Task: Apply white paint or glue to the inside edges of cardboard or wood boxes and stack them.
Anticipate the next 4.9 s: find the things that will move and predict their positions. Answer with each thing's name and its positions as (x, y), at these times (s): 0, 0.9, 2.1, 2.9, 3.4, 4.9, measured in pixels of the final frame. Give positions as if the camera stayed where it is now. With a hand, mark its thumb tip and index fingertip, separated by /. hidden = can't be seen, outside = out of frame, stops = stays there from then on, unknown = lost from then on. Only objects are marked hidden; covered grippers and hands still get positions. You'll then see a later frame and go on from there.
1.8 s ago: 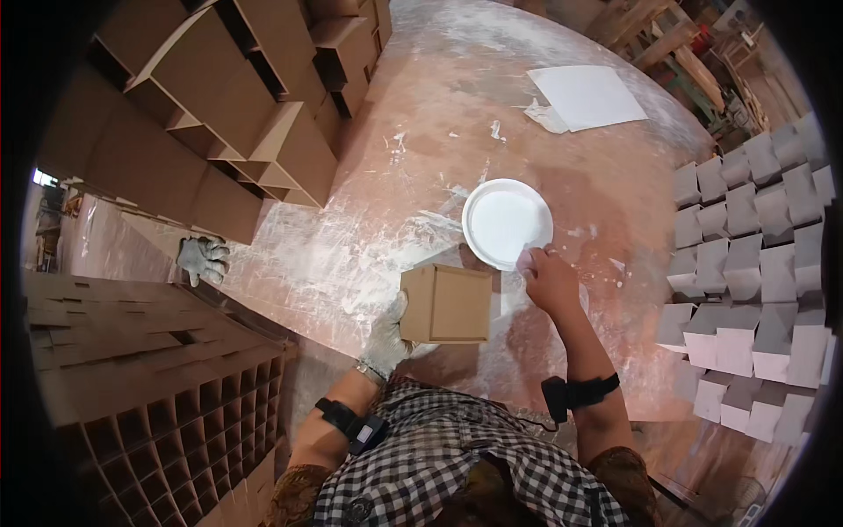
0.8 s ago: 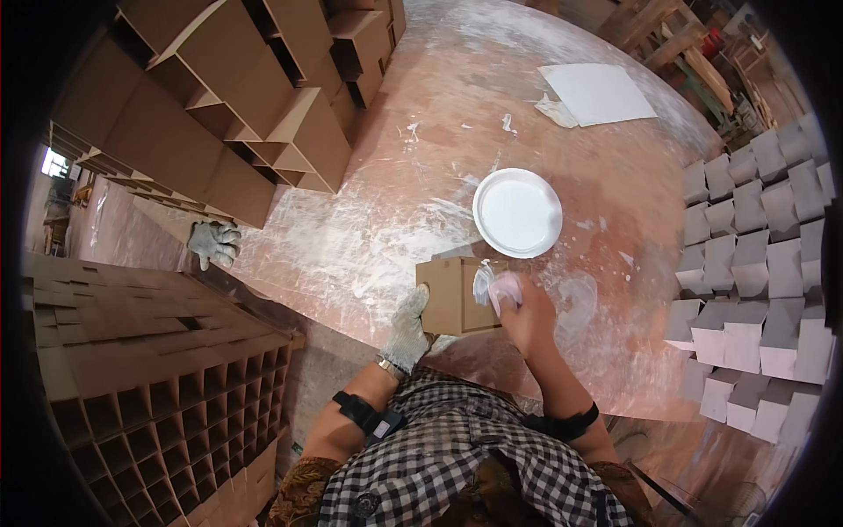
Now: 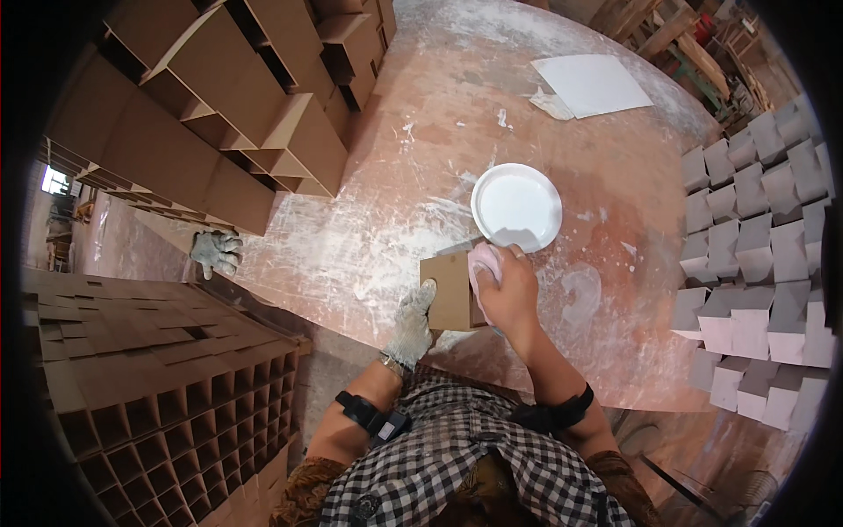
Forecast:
small brown open wooden box: (457, 291) (462, 290) (467, 286) (467, 302) (465, 310) (439, 302)
pink cloth: (483, 270) (471, 308) (478, 300) (506, 294) (508, 279) (420, 318)
left hand: (428, 283)/(446, 280) (425, 278)/(445, 275) (436, 278)/(446, 272) (441, 301)/(456, 296) (441, 264)/(469, 267) (381, 304)/(408, 297)
right hand: (483, 269)/(486, 247) (481, 319)/(472, 297) (485, 321)/(468, 306) (510, 288)/(513, 273) (507, 277)/(507, 262) (424, 330)/(422, 311)

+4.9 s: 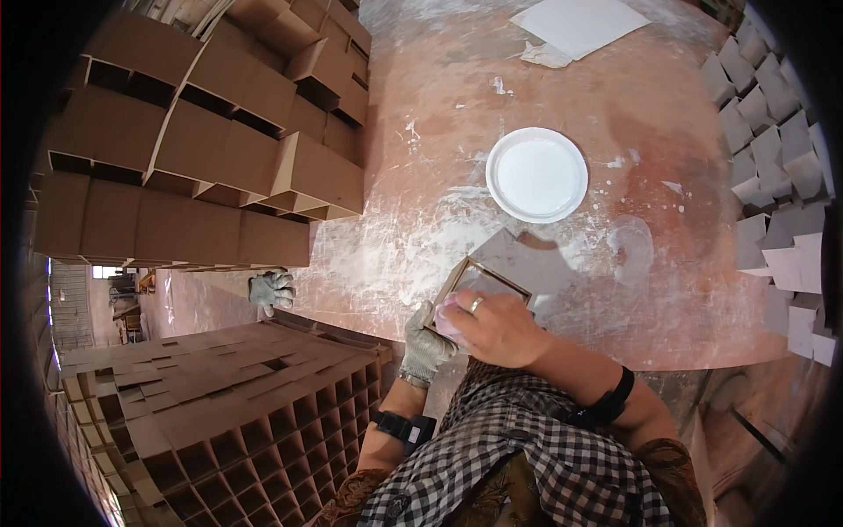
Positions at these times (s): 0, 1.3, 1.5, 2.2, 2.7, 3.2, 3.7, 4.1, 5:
small brown open wooden box: (482, 292) (483, 320) (482, 301) (446, 296) (455, 298) (471, 316) (479, 333) (488, 311) (432, 297)
pink cloth: (452, 316) (496, 282) (518, 251) (533, 293) (548, 272) (501, 222) (532, 275) (526, 369) (480, 381)
left hand: (424, 307)/(452, 293) (433, 309)/(464, 294) (437, 322)/(452, 296) (389, 332)/(410, 301) (381, 329)/(400, 300) (417, 358)/(436, 295) (424, 378)/(451, 301) (445, 348)/(467, 288) (371, 341)/(383, 324)
right hand: (460, 327)/(451, 309) (497, 288)/(504, 265) (510, 256)/(522, 238) (523, 281)/(528, 275) (547, 263)/(539, 241) (493, 209)/(502, 182) (524, 284)/(537, 238) (537, 375)/(522, 365) (518, 376)/(488, 379)

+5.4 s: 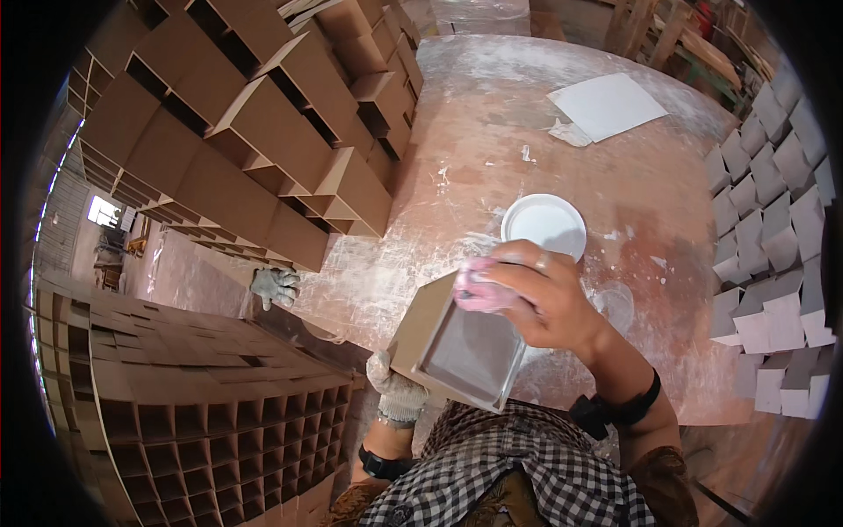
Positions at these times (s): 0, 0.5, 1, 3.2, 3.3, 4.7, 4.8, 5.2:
small brown open wooden box: (458, 340) (439, 338) (450, 328) (476, 311) (476, 315) (497, 316) stops
pink cloth: (481, 286) (529, 313) (524, 335) (566, 250) (563, 250) (522, 314) (525, 354) (503, 348)
left hand: (366, 350)/(404, 330) (352, 346)/(390, 322) (357, 344)/(386, 320) (465, 327)/(468, 311) (465, 335)/(468, 319) (493, 338)/(494, 325) stops
right hand: (501, 290)/(484, 269) (540, 316)/(530, 292) (532, 346)/(531, 322) (568, 248)/(568, 243) (566, 250)/(567, 244) (528, 320)/(526, 309) (527, 347)/(525, 335) (515, 346)/(503, 329)

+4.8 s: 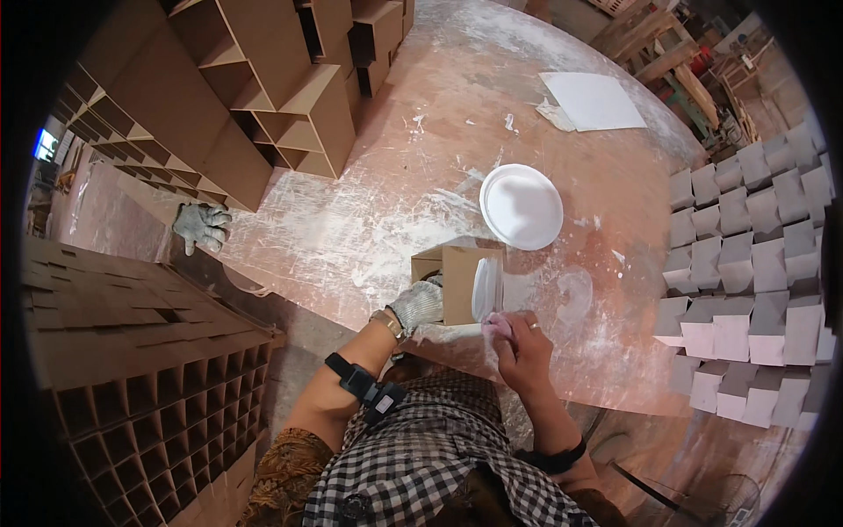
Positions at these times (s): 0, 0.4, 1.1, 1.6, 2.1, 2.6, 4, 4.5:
pink cloth: (498, 331) (476, 323) (482, 298) (483, 329) (485, 291) (484, 249) (494, 244) (507, 245)
left hand: (448, 308)/(448, 294) (453, 309)/(453, 299) (466, 309)/(465, 281) (472, 304)/(474, 280) (473, 302)/(474, 282) (474, 302)/(475, 283) (456, 314)/(459, 290) (455, 315)/(458, 292)
right hand: (501, 323)/(499, 310) (489, 321)/(479, 302) (490, 306)/(484, 281) (488, 325)/(479, 303) (496, 291)/(487, 274) (496, 268)/(486, 246) (507, 268)/(492, 250) (517, 261)/(505, 249)

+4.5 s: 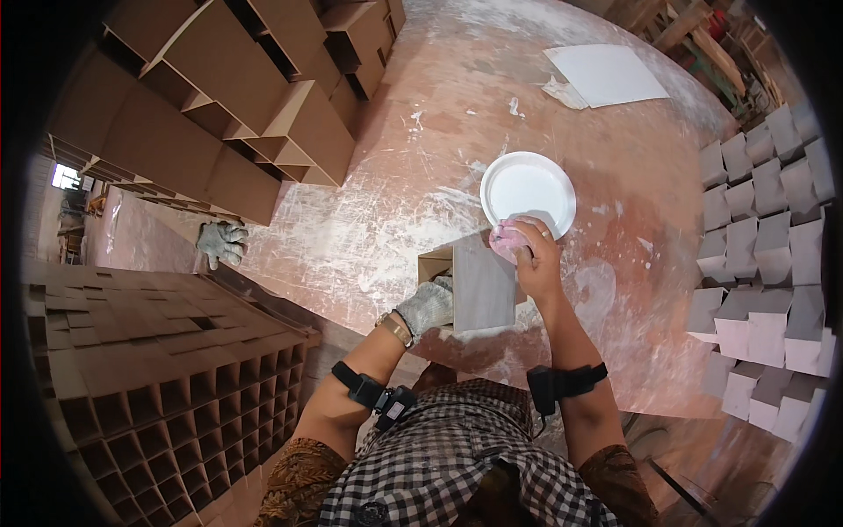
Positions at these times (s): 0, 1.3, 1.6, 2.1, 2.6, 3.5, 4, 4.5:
small brown open wooden box: (469, 282) (466, 283) (468, 281) (473, 275) (474, 276) (458, 299) stops
pink cloth: (508, 241) (484, 294) (469, 319) (451, 327) (535, 353) (489, 342) (483, 348) (476, 370)
left hand: (463, 315)/(468, 291) (467, 305)/(472, 287) (464, 302)/(466, 288) (478, 296)/(483, 283) (474, 296)/(483, 275) (472, 318)/(474, 290) (474, 322)/(476, 290) (471, 326)/(476, 287)
right hand: (522, 257)/(507, 246) (502, 298)/(485, 282) (486, 318)/(467, 305) (464, 337)/(439, 326) (547, 339)/(544, 325) (502, 345)/(485, 327) (496, 349)/(489, 331) (486, 380)/(477, 361)

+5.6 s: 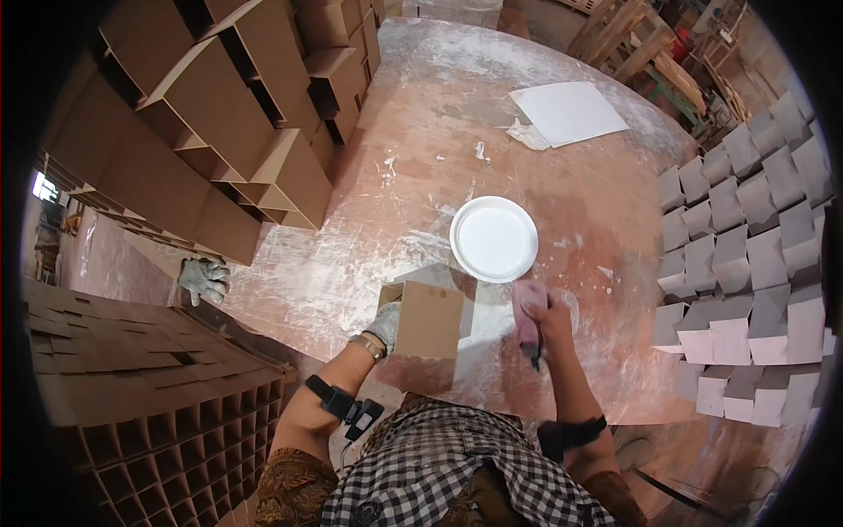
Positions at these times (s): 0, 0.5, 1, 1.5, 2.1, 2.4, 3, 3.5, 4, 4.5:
small brown open wooden box: (421, 320) (422, 323) (442, 323) (443, 316) (445, 312) (443, 316) (447, 317) stops
pink cloth: (529, 312) (505, 257) (517, 260) (487, 345) (483, 315) (482, 358) (469, 282) (457, 314) (449, 363) (450, 358)
left hand: (423, 324)/(424, 312) (421, 323)/(423, 313) (443, 332)/(442, 322) (449, 326)/(446, 309) (449, 316)/(449, 300) (445, 323)/(445, 309) (450, 325)/(449, 306) (458, 319)/(457, 302) stops
right hand: (526, 304)/(525, 287) (506, 258)/(508, 248) (522, 268)/(523, 254) (490, 353)/(487, 328) (488, 326)/(486, 304) (488, 356)/(482, 338) (475, 298)/(471, 269) (464, 330)/(456, 302) (460, 356)/(449, 333) (463, 358)/(448, 342)

